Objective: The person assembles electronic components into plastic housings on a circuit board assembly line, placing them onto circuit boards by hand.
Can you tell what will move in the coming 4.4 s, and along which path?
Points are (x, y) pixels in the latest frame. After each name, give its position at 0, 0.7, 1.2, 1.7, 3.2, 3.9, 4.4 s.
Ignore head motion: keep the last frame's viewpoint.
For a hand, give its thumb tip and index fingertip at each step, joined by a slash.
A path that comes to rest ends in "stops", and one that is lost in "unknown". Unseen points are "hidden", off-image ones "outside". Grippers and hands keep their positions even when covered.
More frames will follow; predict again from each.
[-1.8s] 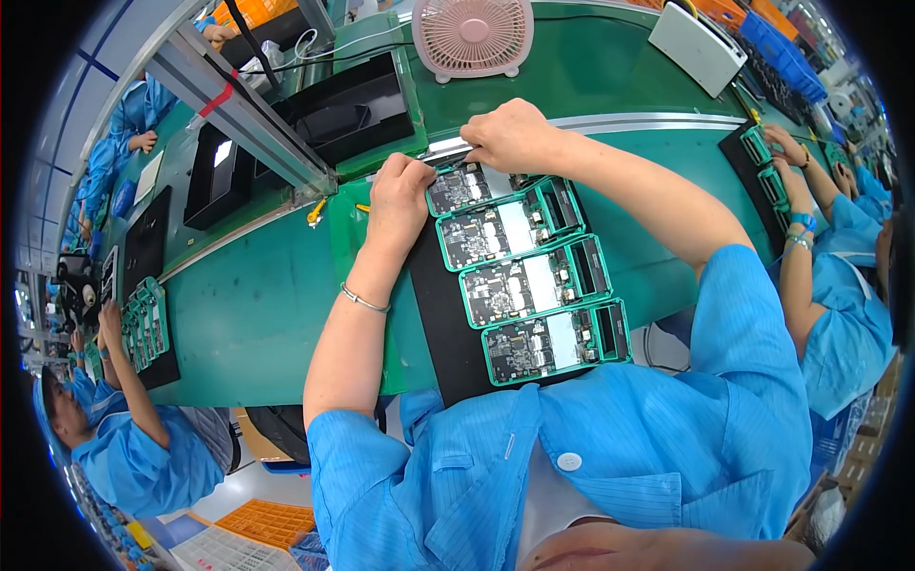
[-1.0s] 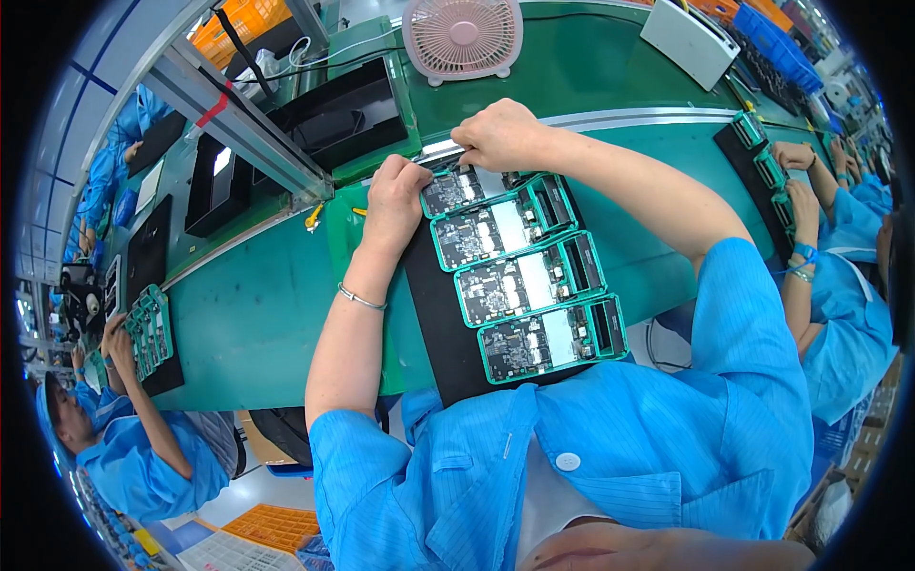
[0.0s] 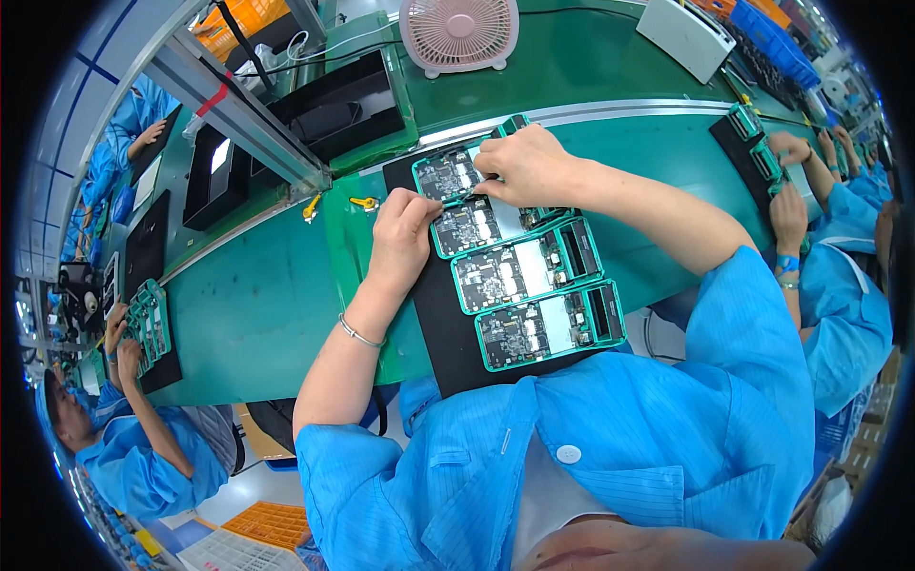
metal tweezers: (475, 190) (473, 192) (472, 193) (477, 195) (496, 248) (499, 249) (519, 301)
small green plastic stick: (448, 204) (449, 208) (448, 208) (454, 226) (472, 259) (478, 270) (498, 309)
left hand: (435, 211)/(434, 208) (432, 218)/(437, 215) (432, 219)/(438, 214) (435, 235)/(440, 230) (450, 274)/(461, 264) (453, 282)/(466, 277) (468, 324)/(484, 311)
right hand: (480, 190)/(497, 175) (480, 196)/(490, 179) (481, 198)/(490, 181) (486, 204)/(500, 187) (509, 249)/(521, 237) (511, 253)/(525, 240) (533, 298)/(551, 285)

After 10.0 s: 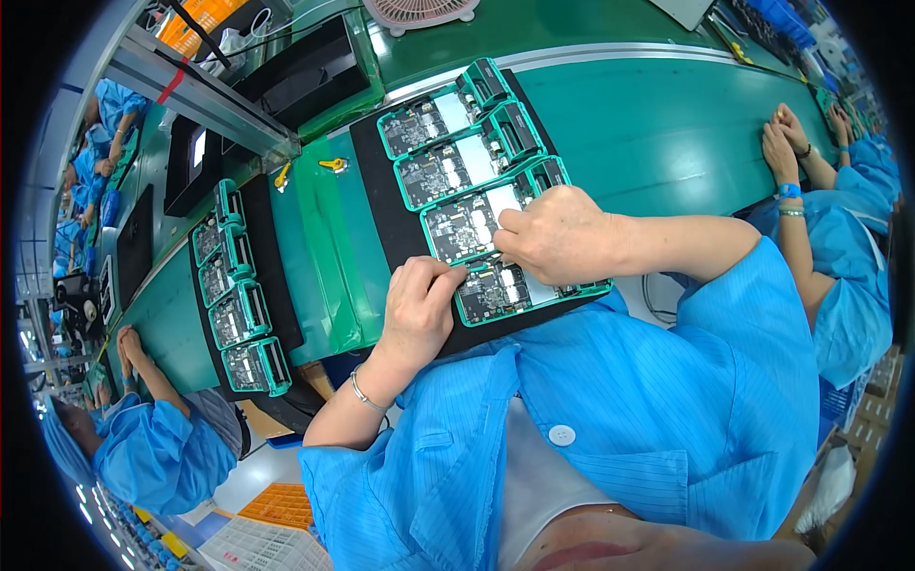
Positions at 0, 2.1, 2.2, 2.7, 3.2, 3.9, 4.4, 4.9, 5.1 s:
metal tweezers: (493, 254) (491, 254) (491, 254) (490, 254) (491, 254) (503, 235) (498, 190) (544, 109) (582, 113)
small green plastic stick: (472, 267) (470, 267) (471, 266) (470, 266) (471, 270) (447, 270) (417, 252) (387, 242) (376, 248)
left hand: (448, 289)/(459, 272) (447, 288)/(460, 270) (447, 288)/(459, 270) (447, 288)/(459, 270) (451, 288)/(463, 275) (422, 286)/(428, 276) (403, 262)/(403, 256) (380, 255)/(379, 244) (379, 259)/(373, 237)
right hand: (514, 255)/(526, 244) (519, 250)/(523, 244) (518, 249)/(523, 245) (519, 250)/(522, 246) (519, 250)/(521, 246) (517, 230)/(535, 217) (514, 191)/(524, 179) (535, 127)/(551, 121) (566, 136)/(570, 128)

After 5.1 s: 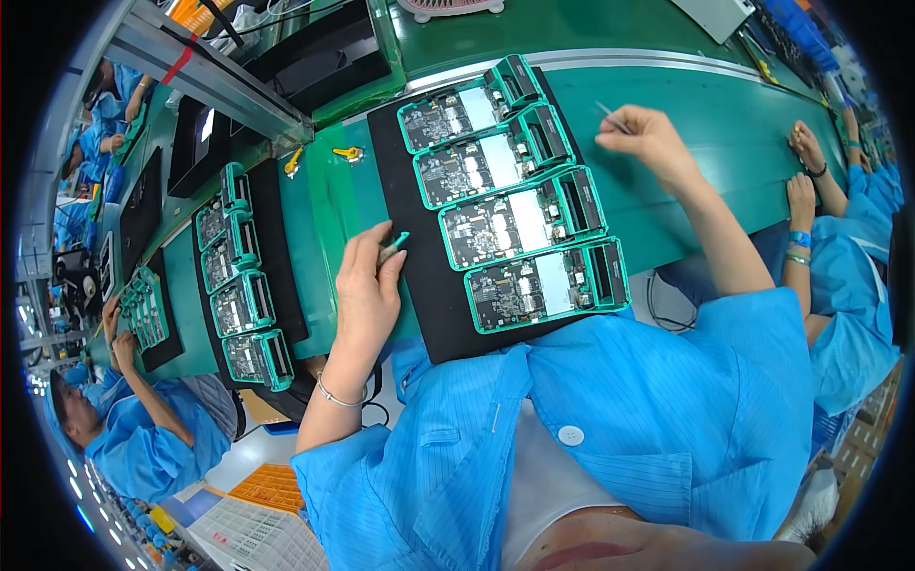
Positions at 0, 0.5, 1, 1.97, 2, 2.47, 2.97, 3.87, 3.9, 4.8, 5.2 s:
black foam tray with four green housings: (490, 211) (547, 192) (752, 135) stops
black foam tray with four green housings: (246, 278) (246, 278) (246, 278) (340, 289) (344, 287) (448, 233) (478, 209) stops
metal tweezers: (613, 118) hidden hidden (361, 175) (365, 177) (547, 160) (579, 83) (434, 91) (433, 92) (422, 100) (422, 98)
small green plastic stick: (395, 244) (455, 214) (268, 206) (298, 348) (301, 352) (364, 265) (377, 130) (410, 106) (409, 107) (400, 112) (401, 113)
left hand: (397, 255)/(392, 232) (468, 235)/(462, 204) (281, 242)/(270, 230) (315, 337)/(304, 326) (320, 340)/(307, 328) (386, 263)/(359, 265) (390, 151)/(372, 143) (403, 115)/(400, 114) (403, 116)/(400, 115) (392, 122)/(389, 121) (391, 123)/(389, 122)
right hand: (596, 140)/(600, 132) (616, 130)/(609, 128) (749, 76)/(751, 85) (352, 205)/(370, 210) (358, 210)/(375, 213) (515, 182)/(515, 176) (587, 96)/(580, 91) (438, 91)/(453, 77) (439, 92)/(453, 78) (428, 101)/(440, 86) (429, 102)/(442, 88)

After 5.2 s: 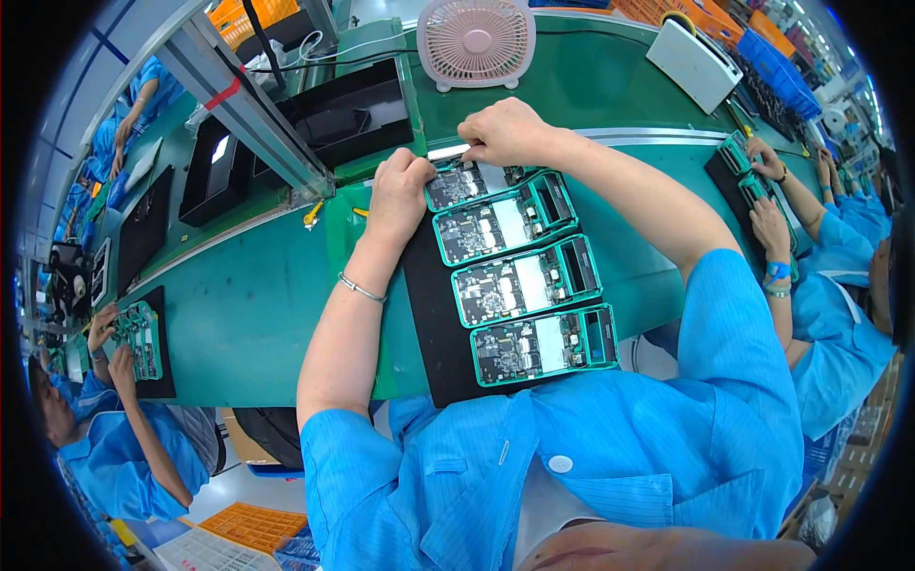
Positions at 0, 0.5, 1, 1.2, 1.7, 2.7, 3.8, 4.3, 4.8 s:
metal tweezers: (460, 154) (461, 152) (464, 152) (480, 174) (476, 196) (475, 199) (474, 200) (475, 200) (491, 216)
small green plastic stick: (439, 167) (441, 165) (443, 174) (443, 204) (454, 209) (453, 211) (454, 212) (455, 213) (463, 243)
left hand: (428, 175)/(426, 174) (430, 173)/(427, 173) (431, 181)/(428, 180) (434, 207)/(432, 203) (440, 217)/(441, 214) (438, 221)/(441, 220) (440, 220)/(442, 217) (438, 220)/(441, 219) (445, 247)/(448, 244)
right hand: (467, 160)/(480, 146) (469, 157)/(483, 143) (469, 162)/(484, 145) (482, 183)/(499, 167) (484, 196)/(503, 184) (483, 200)/(496, 185) (485, 203)/(496, 187) (485, 205)/(496, 188) (498, 219)/(517, 203)

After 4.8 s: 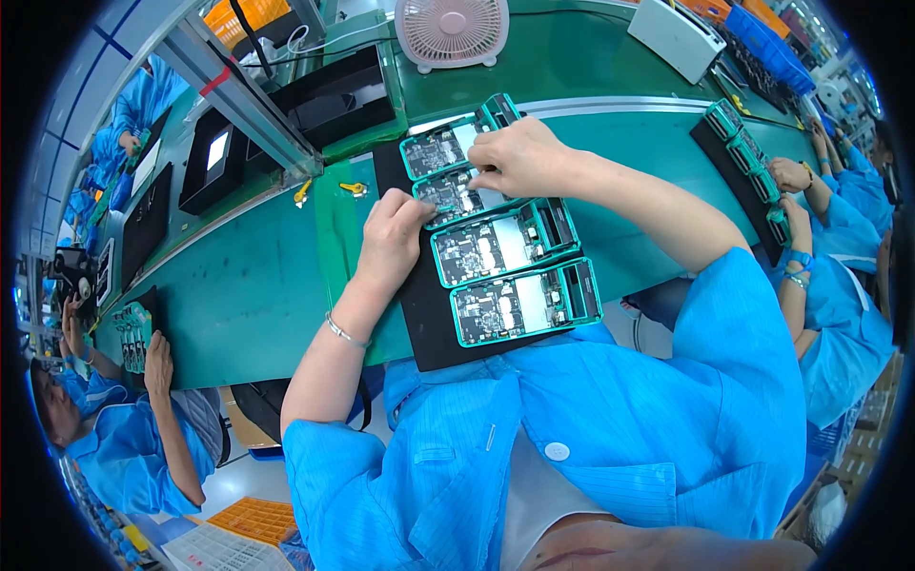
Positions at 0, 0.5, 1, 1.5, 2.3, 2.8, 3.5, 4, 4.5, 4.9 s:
metal tweezers: (469, 183) (479, 217) (476, 221) (476, 222) (476, 224) (510, 262) (500, 277) stops
small green plastic stick: (443, 210) (452, 229) (455, 230) (455, 234) (456, 239) (469, 276) (476, 289) stops
left hand: (426, 215)/(429, 211) (435, 242)/(440, 235) (435, 245)/(442, 238) (435, 247)/(442, 240) (437, 248)/(445, 243) (445, 286)/(454, 278) (451, 305)/(465, 293) (452, 307)/(464, 295) unknown
right hand: (476, 185)/(494, 169) (489, 217)/(504, 199) (485, 221)/(500, 202) (487, 222)/(498, 203) (488, 225)/(498, 208) (518, 265)/(536, 245) (514, 277)/(530, 262) (512, 281)/(525, 266) stops

